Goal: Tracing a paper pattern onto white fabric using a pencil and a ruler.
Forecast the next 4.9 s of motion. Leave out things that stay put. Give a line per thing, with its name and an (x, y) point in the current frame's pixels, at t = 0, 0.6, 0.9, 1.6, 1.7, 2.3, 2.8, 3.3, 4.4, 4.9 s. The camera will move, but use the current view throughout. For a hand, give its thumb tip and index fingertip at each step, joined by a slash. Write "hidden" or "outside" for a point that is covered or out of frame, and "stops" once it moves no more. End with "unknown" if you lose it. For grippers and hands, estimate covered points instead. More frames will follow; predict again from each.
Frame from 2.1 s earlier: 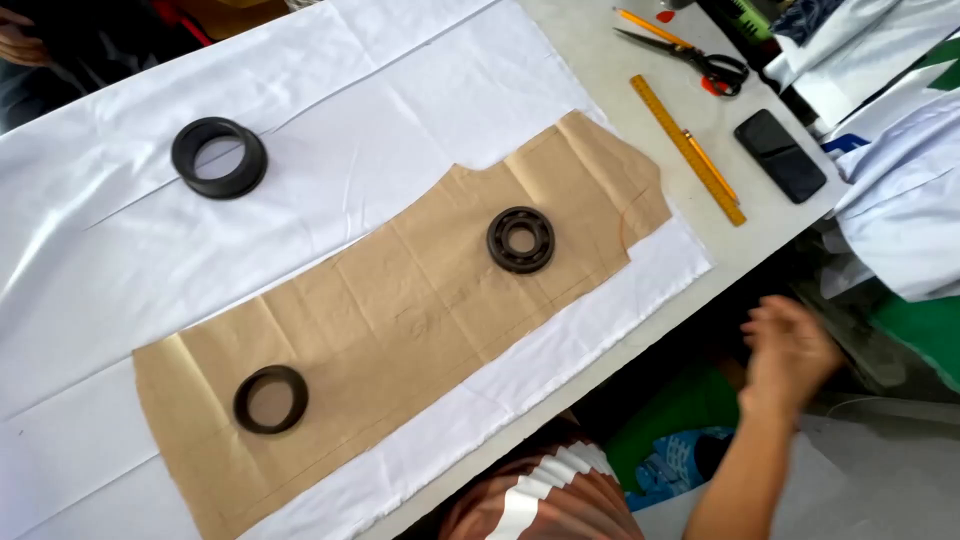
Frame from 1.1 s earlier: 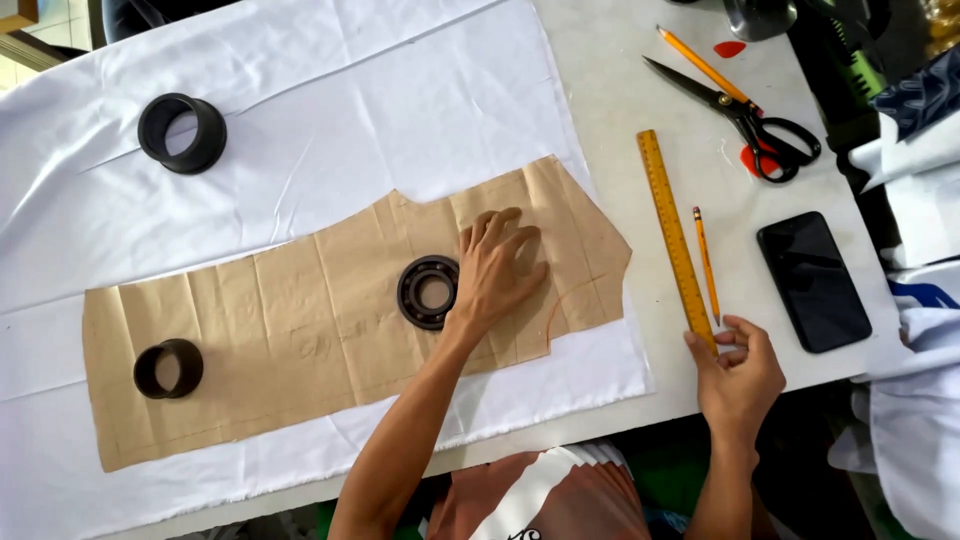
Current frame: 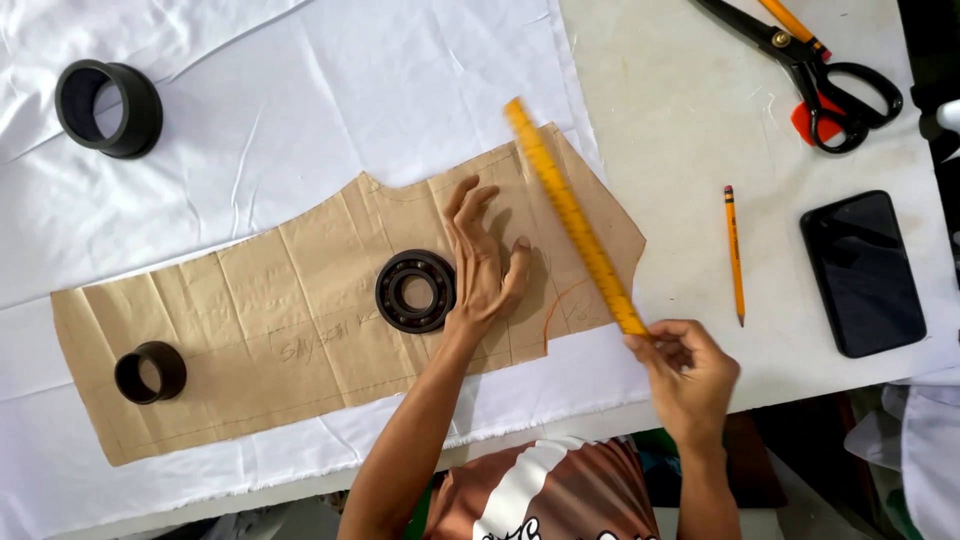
yellow ruler: (578, 220) (548, 229) (552, 226) (552, 224) (551, 224) (554, 221) (554, 221) (561, 219) (553, 226) (552, 230)
left hand: (520, 243)/(495, 194) (541, 225)/(521, 195) (556, 235)/(529, 192) (554, 233)/(531, 191) (553, 232)/(530, 190) (554, 230)/(531, 188) (552, 229)/(533, 185) (576, 255)/(542, 186) (574, 259)/(534, 188) (572, 262)/(530, 194)
right hand: (625, 339)/(645, 333) (617, 325)/(634, 323) (620, 321)/(630, 322) (625, 320)/(631, 322) (626, 319)/(634, 322) (627, 318)/(633, 320) (627, 318)/(634, 319) (628, 318)/(639, 318) (739, 304)/(766, 306) (705, 308)/(709, 318)

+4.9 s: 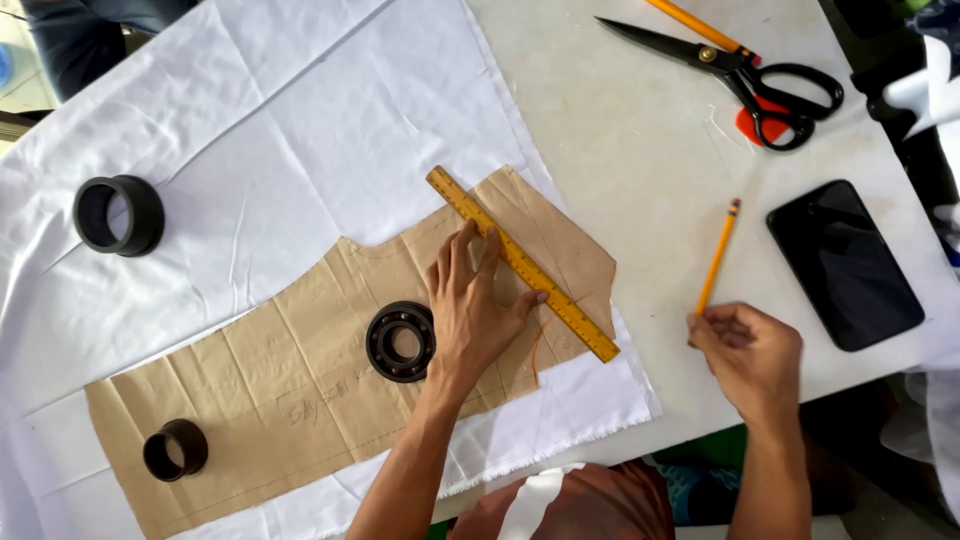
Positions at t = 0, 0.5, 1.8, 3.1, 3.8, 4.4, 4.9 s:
yellow pencil with red eraser: (714, 270) (745, 303) (613, 211) (551, 170) (549, 169) (544, 169) (555, 176)
right hand: (688, 318)/(694, 328) (667, 289)/(673, 289) (601, 208)/(577, 205) (522, 173)/(509, 166) (521, 170)/(508, 166) (516, 168)/(505, 162) (530, 176)/(517, 172)

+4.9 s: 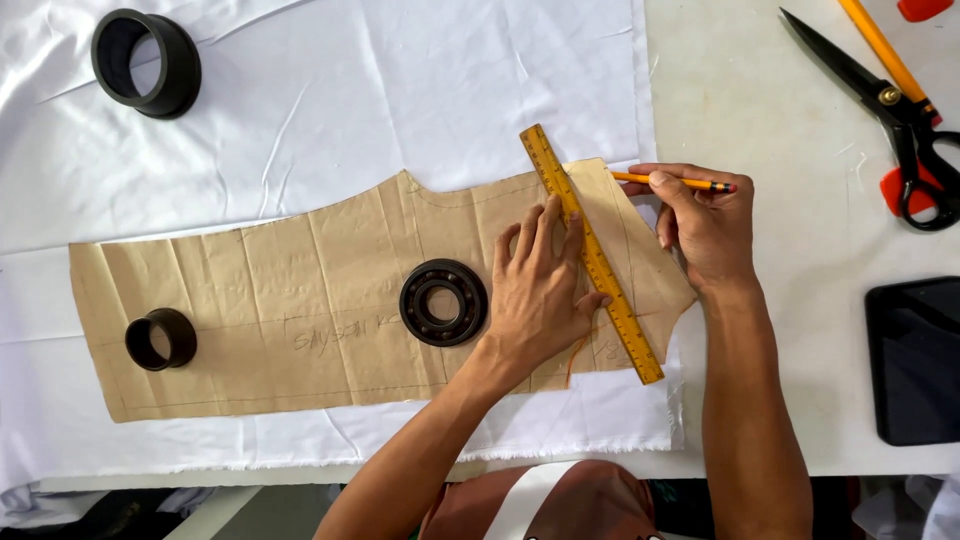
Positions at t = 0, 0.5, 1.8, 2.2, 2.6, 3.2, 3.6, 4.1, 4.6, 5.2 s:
yellow ruler: (591, 253) (591, 254) (597, 256) (596, 262) (597, 279) (674, 309) (648, 372) (651, 406) (624, 415) (558, 354)
yellow pencil with red eraser: (670, 181) (676, 195) (744, 342) (878, 496) (689, 387) (742, 503) outside outside outside (527, 453)
left hand: (609, 305)/(576, 221) (608, 304)/(575, 221) (617, 304)/(580, 219) (609, 300)/(573, 216) (615, 294)/(576, 218) (377, 402)/(369, 397) (417, 431)/(427, 426) (384, 456)/(401, 453) (342, 450)/(352, 444) (428, 367)/(395, 285)
right hand: (652, 176)/(635, 165) (651, 193)/(637, 184) (723, 340)/(702, 327) (875, 478)/(870, 501) (656, 393)/(676, 378) (736, 440)/(730, 441) (598, 494)/(618, 458) (531, 496)/(562, 476) (511, 481)/(569, 468) (466, 414)/(507, 395)

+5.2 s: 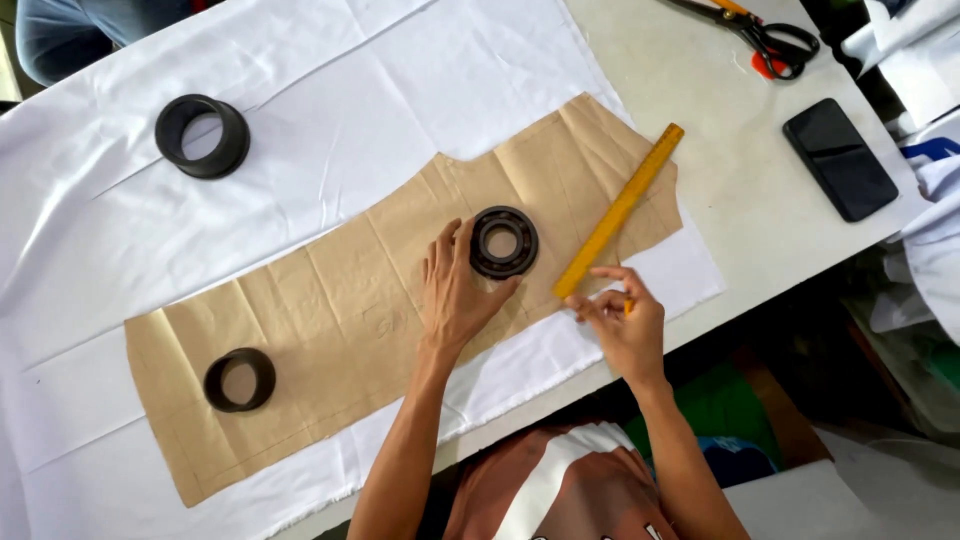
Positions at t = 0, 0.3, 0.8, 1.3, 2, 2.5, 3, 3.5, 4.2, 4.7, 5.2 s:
yellow ruler: (619, 212) (617, 204) (620, 201) (618, 202) (627, 199) (630, 199) (640, 199) stops
yellow pencil with red eraser: (627, 307) (614, 229) (598, 217) (594, 217) (672, 201) (755, 293) (711, 300) (703, 283) (696, 283) (703, 258) (700, 256)
black ball bearing: (501, 243) (504, 241) (506, 240) (463, 248) stops
left hand: (516, 283)/(471, 220) (528, 272)/(483, 209) (530, 264)/(491, 210) (486, 271)/(441, 254) (562, 249)/(588, 220) (618, 225)/(650, 178) (617, 218)/(662, 188) (617, 221)/(662, 188) stops
right hand: (565, 299)/(589, 276) (590, 232)/(594, 212) (572, 226)/(569, 199) (572, 225)/(569, 200) (646, 193)/(643, 171) (800, 284)/(735, 289) (715, 300)/(705, 282) (708, 283)/(697, 263) (696, 275)/(682, 262) (699, 245)/(693, 226) (694, 240)/(690, 222)

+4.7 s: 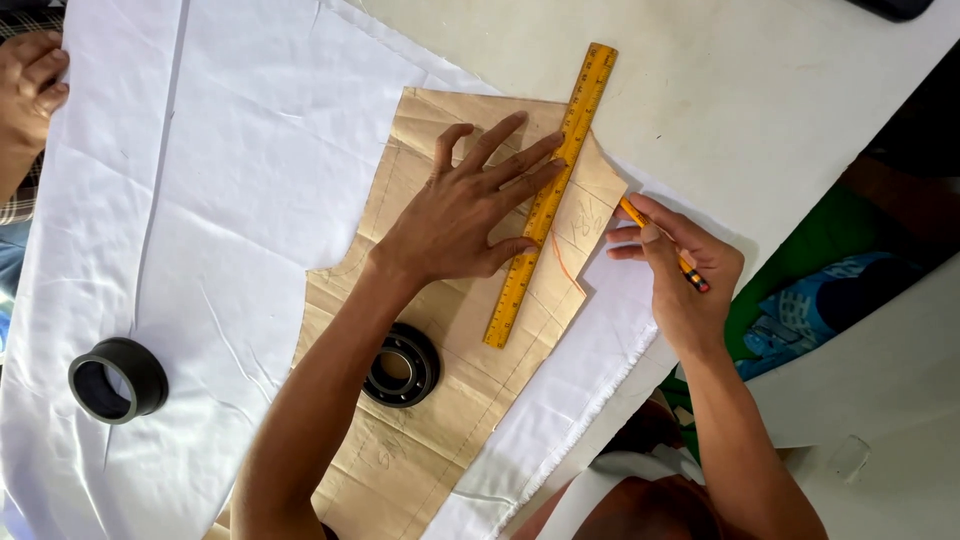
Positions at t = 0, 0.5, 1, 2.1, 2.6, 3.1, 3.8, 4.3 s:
yellow pencil with red eraser: (663, 241) (656, 244) (651, 259) (639, 289) (637, 291) (639, 295) stops
left hand: (540, 246)/(564, 165) (539, 247)/(564, 165) (544, 248)/(565, 163) (538, 249)/(562, 162) (540, 248)/(556, 161) (551, 249)/(549, 160) (551, 247)/(540, 163) (550, 247)/(533, 162)
right hand: (648, 229)/(631, 198) (637, 227)/(623, 199) (627, 242)/(617, 212) (616, 272)/(600, 249) (614, 279)/(600, 254) (614, 282)/(602, 259) (615, 283)/(603, 263) (620, 286)/(605, 267)

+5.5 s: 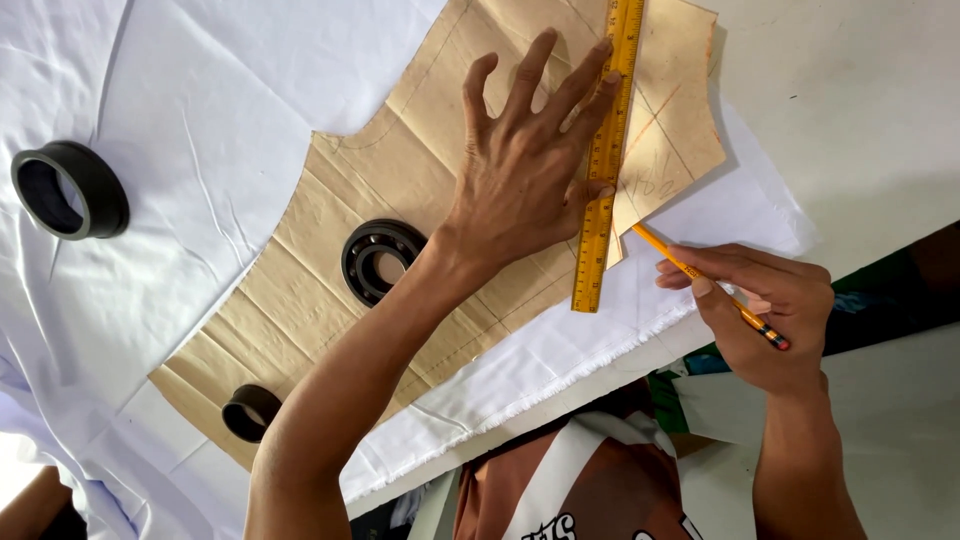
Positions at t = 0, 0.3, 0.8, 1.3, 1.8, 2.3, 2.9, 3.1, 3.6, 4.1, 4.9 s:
yellow ruler: (610, 120) (606, 119) (605, 121) (604, 108) (600, 103) (586, 106) (580, 106) (583, 111) (585, 118) stops
yellow pencil with red eraser: (710, 285) (712, 286) (718, 285) (714, 282) (715, 285) (722, 279) (736, 264) (741, 252) (769, 238) (753, 244) (752, 225)
left hand: (609, 189)/(617, 78) (615, 185)/(609, 75) (614, 195)/(605, 79) (608, 224)/(608, 120) (604, 240)/(602, 117) (618, 234)/(591, 117) (619, 236)/(586, 118) (610, 239)/(585, 119) (601, 245)/(585, 120) (613, 238)/(584, 120) (610, 240)/(581, 120)
right hand: (693, 269)/(677, 250) (696, 273)/(678, 257) (703, 276)/(685, 255) (703, 274)/(684, 252) (704, 280)/(685, 258) (713, 278)/(692, 256) (731, 267)/(699, 247) (734, 258)/(697, 236) (758, 241)/(727, 230) (744, 246)/(712, 239) (733, 226)/(704, 225)

